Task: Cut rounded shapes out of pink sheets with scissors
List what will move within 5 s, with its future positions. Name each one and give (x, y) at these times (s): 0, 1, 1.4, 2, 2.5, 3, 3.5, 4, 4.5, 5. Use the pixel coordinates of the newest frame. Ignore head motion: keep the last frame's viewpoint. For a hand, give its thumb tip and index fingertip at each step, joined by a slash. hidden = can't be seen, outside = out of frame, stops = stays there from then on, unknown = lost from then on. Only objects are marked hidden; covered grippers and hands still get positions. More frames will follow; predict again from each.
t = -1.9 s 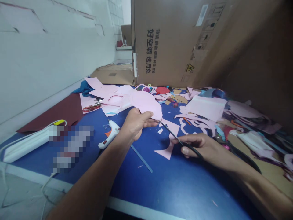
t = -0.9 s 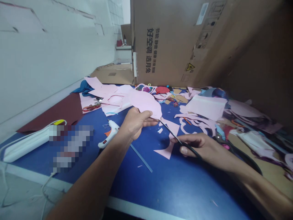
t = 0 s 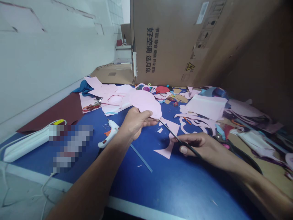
black scissors: (180, 141) (180, 143) (175, 145) (174, 139) (182, 147) stops
pink gourd-shaped cutout: (146, 105) (146, 104) (145, 103) (149, 99) (155, 99) (160, 116) (172, 122) (164, 116) (162, 111) (165, 110)
pink gourd-shaped cutout: (146, 105) (146, 104) (145, 103) (149, 99) (155, 99) (160, 116) (172, 122) (164, 116) (162, 111) (165, 110)
left hand: (154, 113)/(155, 111) (154, 113)/(154, 111) (153, 111)/(153, 108) (158, 113)/(160, 111) (165, 117)/(164, 114) (156, 111)/(154, 109) (168, 125)/(164, 123) (163, 116)/(159, 116) (160, 111)/(156, 110) (161, 111)/(155, 115)
right hand: (178, 150)/(169, 144) (178, 152)/(169, 145) (176, 154)/(169, 147) (181, 149)/(173, 142) (168, 108)/(167, 107) (167, 121)/(173, 121) (182, 109)/(182, 109) (176, 110)/(175, 112) (166, 121)/(172, 120) (172, 115)/(176, 116)

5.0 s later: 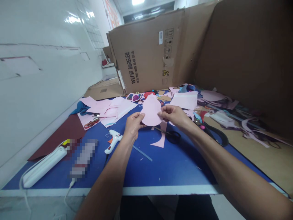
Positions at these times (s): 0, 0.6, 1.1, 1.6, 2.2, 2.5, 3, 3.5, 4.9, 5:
pink gourd-shaped cutout: (151, 111) (153, 110) (154, 111) (155, 109) (157, 106) (161, 104) (164, 101) (174, 95) (152, 125) (151, 126)
pink gourd-shaped cutout: (151, 111) (153, 110) (154, 111) (154, 110) (148, 110) (145, 107) (145, 106) (134, 104) hidden hidden
left hand: (147, 113)/(145, 117) (148, 113)/(145, 120) (148, 112)/(145, 119) (148, 114)/(147, 118) (146, 113)/(145, 117) (142, 111)/(141, 115) (140, 111)/(139, 115) (131, 110)/(131, 111) (146, 113)/(144, 112) (147, 115)/(146, 114)
right hand: (157, 114)/(161, 113) (158, 110)/(162, 114) (157, 111)/(163, 113) (160, 108)/(164, 111) (163, 106)/(166, 109) (166, 104)/(168, 107) (170, 102)/(171, 105) (180, 97)/(181, 100) (154, 120)/(158, 122) (153, 122)/(156, 124)

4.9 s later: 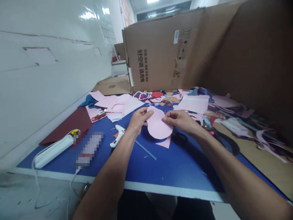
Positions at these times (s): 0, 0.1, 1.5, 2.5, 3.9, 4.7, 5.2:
pink gourd-shaped cutout: (159, 123) (158, 125) (156, 115) (145, 102) (144, 102) (146, 103) (157, 107)
thin curvy pink offcut: (195, 116) (195, 116) (195, 116) (195, 116) (195, 116) (182, 112) (196, 117)
angular pink scrap with curved notch: (166, 142) (166, 142) (166, 142) (166, 142) (166, 139) (170, 133) (170, 133)
left hand: (154, 111)/(152, 110) (156, 113)/(154, 113) (154, 112)/(152, 115) (144, 107)/(142, 108) (141, 106)/(140, 107) (144, 106)/(142, 108) (154, 111)/(152, 112)
right hand: (162, 119)/(165, 121) (160, 121)/(164, 123) (163, 114)/(167, 118) (168, 123)/(170, 123) (160, 127)/(161, 119) (185, 112)/(184, 109) (162, 113)/(164, 115)

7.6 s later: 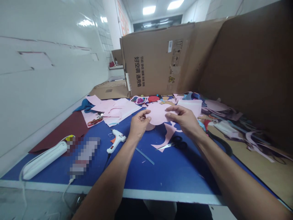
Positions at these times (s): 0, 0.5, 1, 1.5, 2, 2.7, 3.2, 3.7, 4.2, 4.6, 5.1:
pink gourd-shaped cutout: (158, 114) (158, 115) (157, 117) (157, 118) (157, 117) (157, 122) (156, 123) (159, 120) (157, 122) (158, 121) (156, 116)
left hand: (151, 118)/(151, 112) (151, 119)/(150, 111) (151, 119)/(150, 113) (149, 119)/(150, 113) (149, 118)/(151, 117) (153, 121)/(156, 122) (156, 123)/(158, 125) (151, 120)/(153, 122) (156, 123)/(158, 125) (150, 120)/(152, 122) (156, 114)/(155, 121)
right hand: (166, 114)/(167, 110) (165, 118)/(165, 112) (163, 117)/(163, 112) (164, 116)/(164, 114) (164, 115)/(164, 116) (162, 119)/(162, 120) (158, 122)/(158, 124) (169, 114)/(169, 116) (159, 122)/(158, 123) (165, 118)/(165, 121) (164, 116)/(161, 117)

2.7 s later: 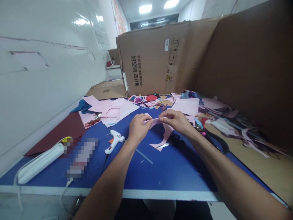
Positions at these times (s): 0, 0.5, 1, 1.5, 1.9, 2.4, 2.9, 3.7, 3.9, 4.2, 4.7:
pink gourd-shaped cutout: (155, 121) (154, 123) (157, 119) (155, 122) (156, 121) (153, 115) (155, 120) (155, 118) (156, 112) (152, 116) (149, 113)
left hand: (151, 121)/(153, 122) (153, 122)/(156, 125) (148, 120)/(150, 122) (154, 122)/(156, 125) (148, 119)/(150, 122) (153, 113)/(152, 121) (152, 121)/(151, 122) (149, 116)/(149, 119) (148, 113)/(147, 117) (151, 113)/(151, 121) (153, 115)/(149, 121)
right hand: (159, 118)/(160, 120) (156, 122)/(156, 123) (166, 114)/(166, 115) (157, 121)/(156, 122) (163, 118)/(162, 120) (161, 115)/(159, 116) (158, 117)/(157, 106) (157, 119)/(159, 120) (164, 112)/(163, 113) (162, 117)/(156, 118) (157, 116)/(158, 110)

